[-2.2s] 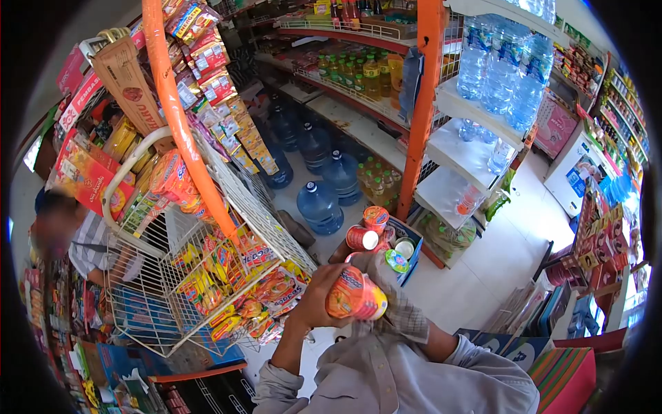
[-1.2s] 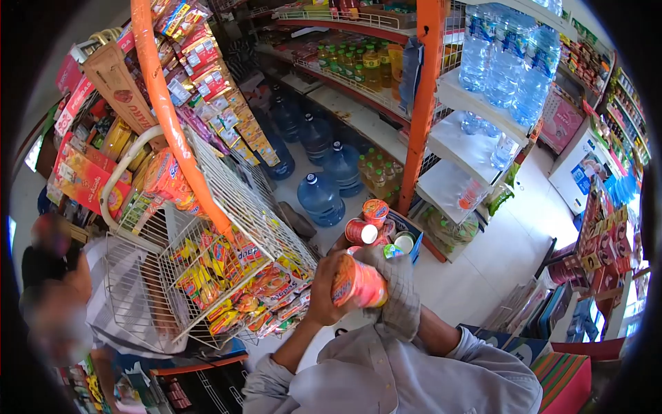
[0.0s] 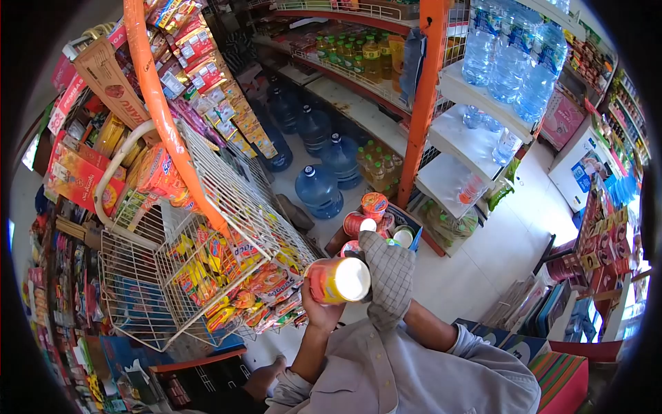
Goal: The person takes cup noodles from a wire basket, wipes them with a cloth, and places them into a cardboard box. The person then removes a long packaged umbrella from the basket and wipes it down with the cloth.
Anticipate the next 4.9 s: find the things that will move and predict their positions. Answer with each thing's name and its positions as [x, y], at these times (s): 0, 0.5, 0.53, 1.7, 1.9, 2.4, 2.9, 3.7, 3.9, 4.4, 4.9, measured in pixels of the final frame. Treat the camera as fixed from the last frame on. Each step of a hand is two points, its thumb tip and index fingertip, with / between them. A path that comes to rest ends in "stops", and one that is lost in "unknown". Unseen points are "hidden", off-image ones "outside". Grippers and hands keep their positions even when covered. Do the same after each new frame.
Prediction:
orange noodle cup: [338, 280] [350, 297] [349, 298] [336, 306] [345, 301] hidden hidden [357, 270] [365, 265] stops
grey checked cloth: [389, 275] [383, 266] [374, 270] [357, 294] [371, 293] [354, 291] [347, 281] [440, 253] [451, 259] [453, 252] [409, 245]
left hand: [306, 278]/[330, 262] [361, 312]/[337, 271] [362, 314]/[337, 271] [346, 313]/[322, 288] [344, 312]/[328, 286] [359, 309]/[346, 284] [335, 288]/[329, 273] [375, 282]/[357, 262] [374, 271]/[355, 258] [379, 298]/[377, 282] [166, 202]/[138, 200]
right hand: [367, 271]/[367, 251] [369, 268]/[368, 249] [366, 272]/[361, 253] [358, 291]/[349, 276] [363, 293]/[360, 275] [351, 292]/[357, 270] [347, 297]/[366, 261] [445, 234]/[439, 238] [460, 239]/[452, 246] [463, 241]/[447, 241] [403, 205]/[395, 218]

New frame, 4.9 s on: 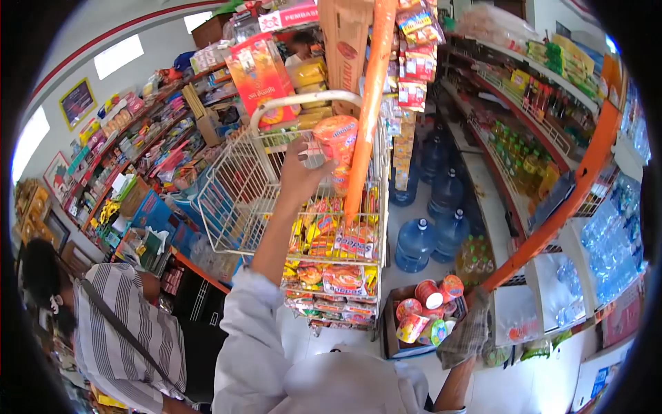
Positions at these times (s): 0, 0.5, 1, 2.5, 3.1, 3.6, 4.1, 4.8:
orange noodle cup: [336, 140] [334, 141] [286, 235] [326, 311] [326, 307] [330, 309] [342, 304] [356, 312]
grey checked cloth: [465, 331] [454, 370] [454, 358] [402, 327] [396, 325] [371, 312] [297, 310] [309, 305]
left hand: [337, 165]/[310, 142] [350, 145]/[328, 122] [298, 265]/[286, 218] [325, 333]/[332, 298] [327, 325]/[328, 293] [333, 331]/[331, 293] [324, 312]/[327, 304] [331, 314]/[339, 303]
right hand: [485, 300]/[471, 306] [450, 356]/[465, 341] [448, 346]/[460, 332] [413, 330]/[406, 319] [407, 321]/[405, 314] [376, 320]/[380, 303] [309, 340]/[304, 320] [314, 328]/[314, 300]

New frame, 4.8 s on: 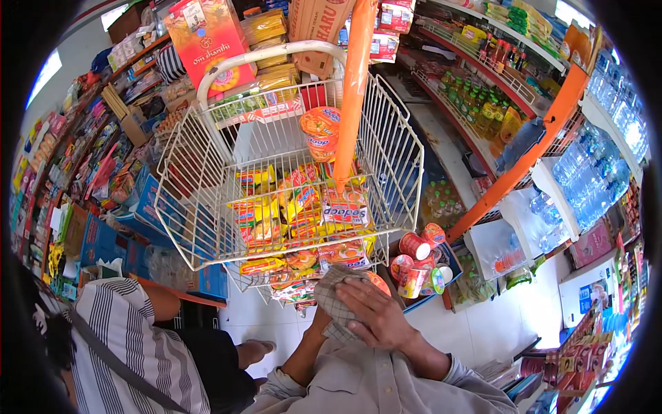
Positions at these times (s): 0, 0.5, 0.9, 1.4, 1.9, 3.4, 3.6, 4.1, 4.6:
orange noodle cup: [374, 286] [368, 301] [362, 314] [354, 331] [365, 291] [407, 284] [405, 283] [399, 279] [417, 277]
grey checked cloth: [339, 298] [353, 305] [347, 303] [365, 322] [386, 292] [423, 299] [424, 289] [412, 308] [445, 292]
left hand: [351, 296]/[352, 282] [370, 318]/[367, 288] [360, 334]/[358, 296] [367, 334]/[361, 298] [367, 306]/[365, 276] [419, 305]/[411, 269] [411, 311]/[402, 280] [403, 300]/[397, 263] [427, 298]/[412, 259]
right hand: [353, 321]/[345, 290] [360, 293]/[365, 260] [351, 310]/[349, 270] [355, 307]/[362, 280] [373, 326]/[380, 287] [402, 331]/[417, 283] [400, 328]/[418, 277] [405, 333]/[411, 294] [434, 305]/[444, 271]

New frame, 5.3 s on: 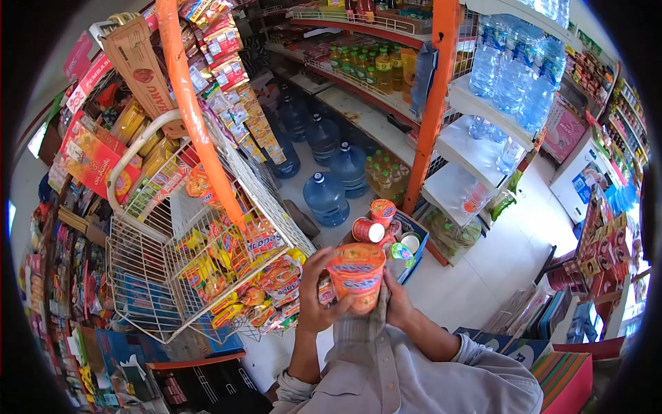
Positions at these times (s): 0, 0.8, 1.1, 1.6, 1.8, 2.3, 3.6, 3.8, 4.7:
orange noodle cup: [356, 277] [373, 297] [356, 276] [365, 287] [369, 300] [359, 279] [377, 297] [376, 298] [361, 288]
grey checked cloth: [370, 316] [387, 326] [392, 267] [397, 273] [393, 275] [377, 279] [391, 282] [399, 284] [475, 270]
left hand: [361, 301]/[328, 255] [362, 318]/[358, 270] [342, 280]/[336, 258] [336, 281]/[350, 266] [339, 289]/[352, 272] [373, 293]/[361, 260] [378, 309]/[366, 272] [366, 303]/[361, 272] [343, 283]/[334, 270]
right hand: [378, 276]/[372, 260] [379, 266]/[358, 277] [386, 270]/[381, 260] [399, 260]/[391, 255] [405, 258]/[389, 263] [381, 284]/[379, 269] [379, 304]/[374, 276] [384, 305]/[379, 284] [471, 270]/[468, 257]

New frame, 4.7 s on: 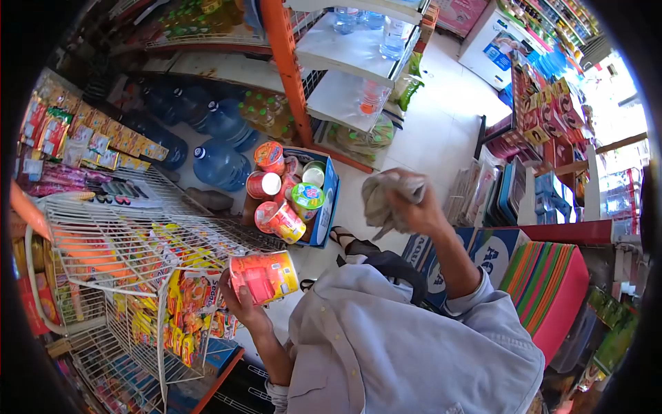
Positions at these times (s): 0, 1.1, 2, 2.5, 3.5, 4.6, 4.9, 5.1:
orange noodle cup: [263, 277] [270, 259] [294, 195] [294, 164] stops
orange noodle cup: [84, 264] [84, 264] [84, 264] [84, 264] [84, 257] [106, 364] [167, 368] [235, 314]
grey checked cloth: [389, 201] [313, 243] [323, 214] [319, 152] [355, 156] [316, 192] [264, 219] [258, 231]
left hand: [239, 286]/[230, 268] [274, 266]/[249, 264] [306, 275]/[258, 258] [285, 304]/[244, 289] [97, 259]/[79, 263] [110, 395]/[92, 358] [180, 395]/[145, 341] [243, 345]/[228, 299]
right hand: [382, 205]/[372, 188] [308, 260]/[306, 234] [301, 193]/[301, 183] [303, 169]/[304, 150] [362, 134]/[364, 127] [316, 171]/[307, 162] [277, 198]/[251, 183] [272, 230]/[248, 206]

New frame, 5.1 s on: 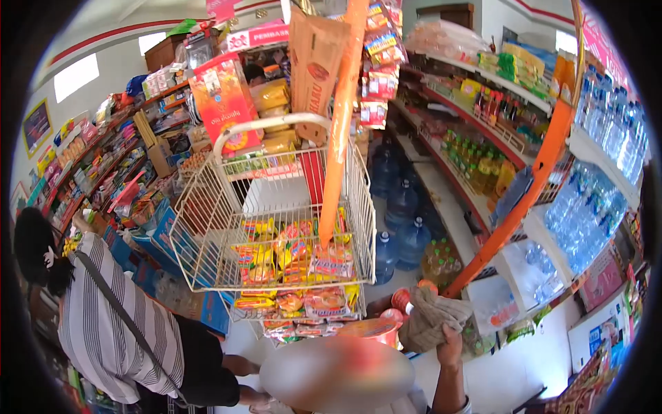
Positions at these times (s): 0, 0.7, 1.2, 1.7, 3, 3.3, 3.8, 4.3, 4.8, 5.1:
orange noodle cup: [370, 337] [378, 351] [379, 356] [380, 356] [394, 315] [408, 324] [415, 330] [409, 338] [396, 352] [401, 362]
grey checked cloth: [432, 320] [396, 336] [395, 343] [400, 345] [414, 343] [434, 334] [414, 363] [438, 344] [422, 343] [418, 358]
left hand: [358, 354]/[368, 327] [385, 365]/[377, 331] [384, 368]/[379, 333] [383, 368]/[382, 332] [409, 330]/[389, 304] [416, 336]/[401, 302] [413, 350]/[415, 308] [418, 349]/[398, 315] [400, 371]/[414, 340] [389, 375]/[408, 344]
right hand: [443, 326]/[439, 305] [385, 360]/[384, 335] [383, 365]/[385, 335] [388, 363]/[396, 332] [424, 343]/[428, 318] [428, 332]/[424, 315] [431, 328]/[419, 322] [423, 343]/[424, 332] [431, 324]/[415, 313] [415, 331]/[396, 334]

